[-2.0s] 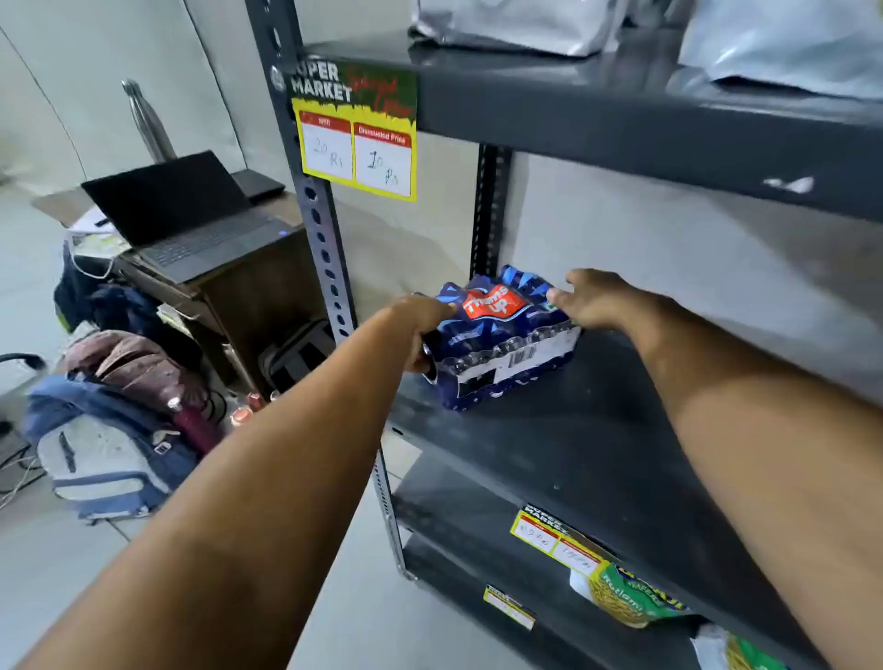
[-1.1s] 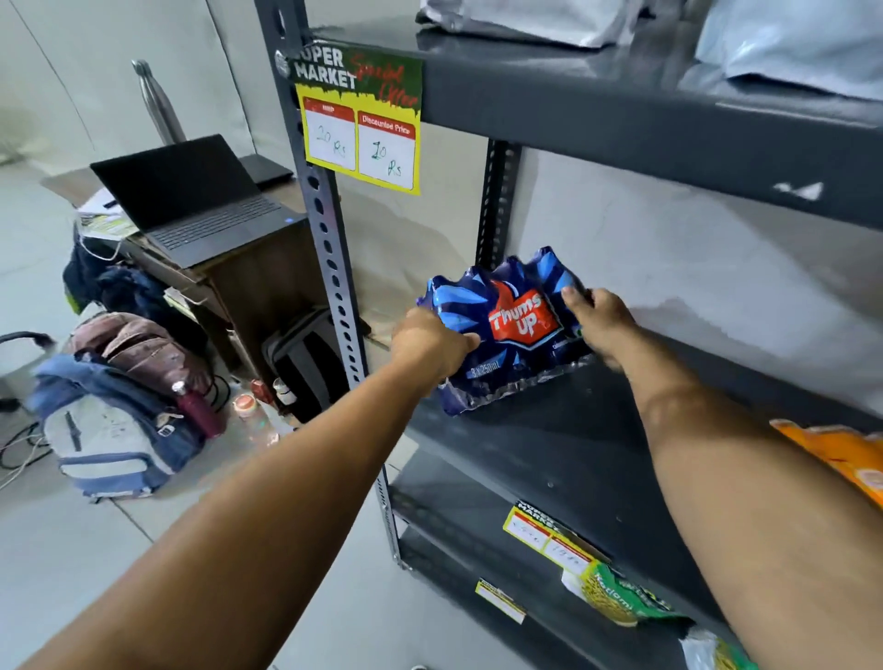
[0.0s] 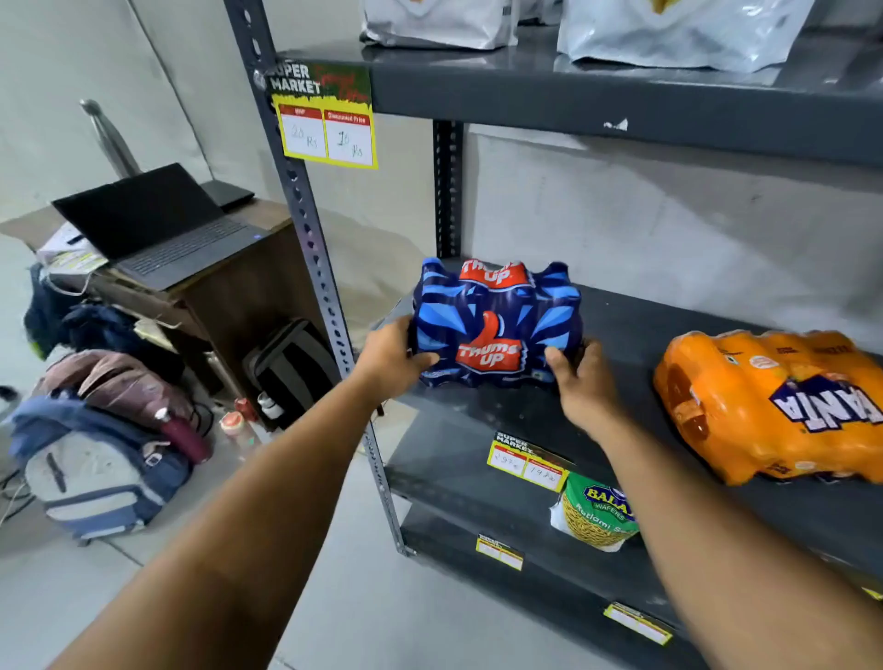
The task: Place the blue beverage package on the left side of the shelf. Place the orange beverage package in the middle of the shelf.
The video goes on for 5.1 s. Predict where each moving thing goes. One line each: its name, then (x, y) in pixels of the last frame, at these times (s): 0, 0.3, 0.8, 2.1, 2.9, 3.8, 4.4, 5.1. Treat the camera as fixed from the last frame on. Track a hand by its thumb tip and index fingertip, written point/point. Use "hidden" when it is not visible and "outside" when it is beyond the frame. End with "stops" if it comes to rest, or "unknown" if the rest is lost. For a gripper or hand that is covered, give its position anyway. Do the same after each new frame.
blue Thums Up bottle pack: (495, 323) (470, 326) (461, 328) (454, 333) stops
orange Fanta bottle pack: (784, 403) (784, 403) (784, 403) (784, 403) (772, 406) (729, 328) (726, 322) (752, 382)
left hand: (433, 358)/(426, 330) (404, 347)/(404, 322) (398, 348)/(396, 323) (594, 251)/(549, 206) (707, 446)/(696, 424) (704, 324)/(684, 341) (731, 357)/(663, 320) (686, 394)/(677, 375)
right hand: (547, 346)/(565, 345) (515, 363)/(541, 365) (500, 370)/(528, 371) (735, 330)/(766, 287) (860, 373)/(859, 371) (782, 262)/(775, 275) (817, 247)/(792, 281) outside/(869, 382)

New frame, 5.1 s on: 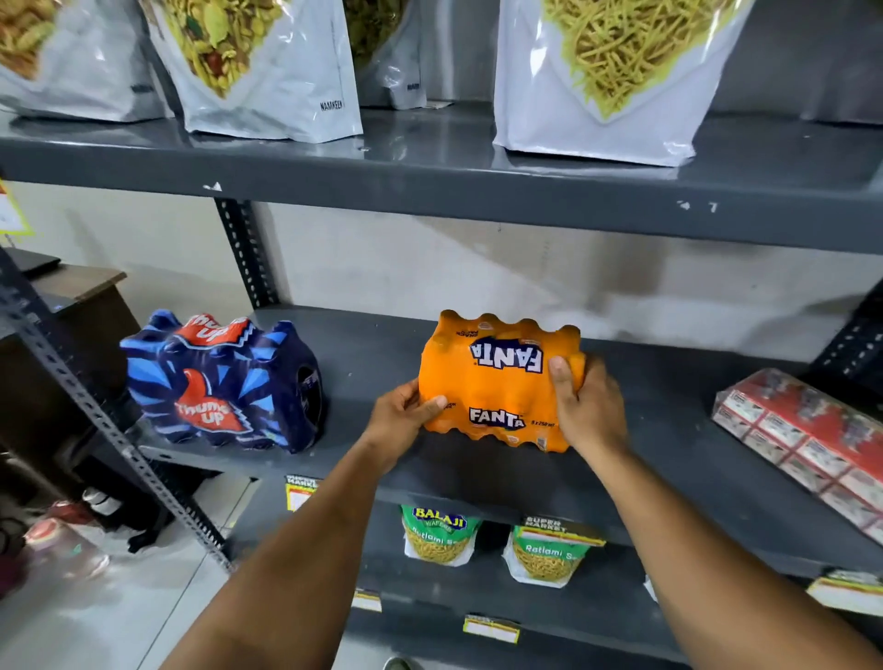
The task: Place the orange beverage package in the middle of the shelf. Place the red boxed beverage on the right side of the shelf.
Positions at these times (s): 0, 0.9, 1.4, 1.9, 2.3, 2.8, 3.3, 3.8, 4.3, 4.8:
orange Fanta bottle pack: (499, 381) (509, 414) stops
red shrink-wrapped juice box pack: (811, 445) (811, 445) (811, 445) (770, 448) (758, 458) (770, 451) (747, 459) (780, 473) (806, 478) (846, 486)
left hand: (444, 402)/(441, 387) (451, 437)/(443, 427) (494, 530)/(488, 552) (829, 423)/(790, 395) (829, 391)/(810, 410) (775, 357)/(781, 389) (726, 371)/(737, 399) (712, 391)/(738, 420) (756, 445)/(758, 470) (785, 449)/(798, 481)
right hand: (557, 355)/(570, 367) (579, 397)/(580, 397) (614, 415)/(637, 389) outside outside outside (863, 533)/outside outside outside outside

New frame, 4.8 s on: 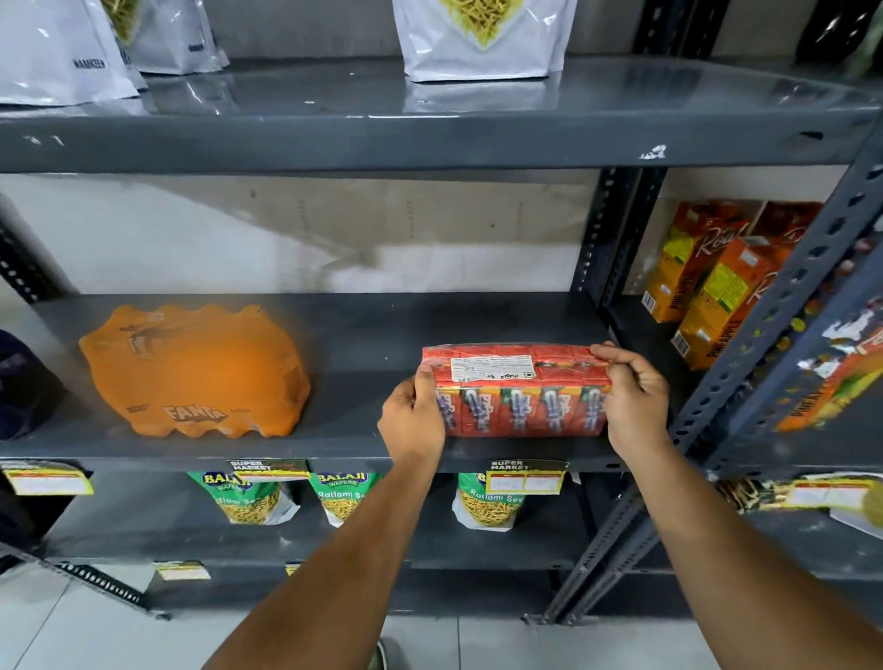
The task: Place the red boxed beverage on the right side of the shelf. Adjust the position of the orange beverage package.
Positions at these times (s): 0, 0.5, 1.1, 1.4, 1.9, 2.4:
left hand: (421, 364)/(440, 390) (421, 367)/(445, 392) (219, 447)/(237, 461) (39, 363)/(85, 387) (99, 374)/(132, 391) (91, 379)/(139, 389)
right hand: (611, 368)/(594, 354) (617, 370)/(605, 342) (502, 356)/(507, 327) (287, 351)/(307, 339) (276, 368)/(262, 389) (270, 372)/(263, 388)

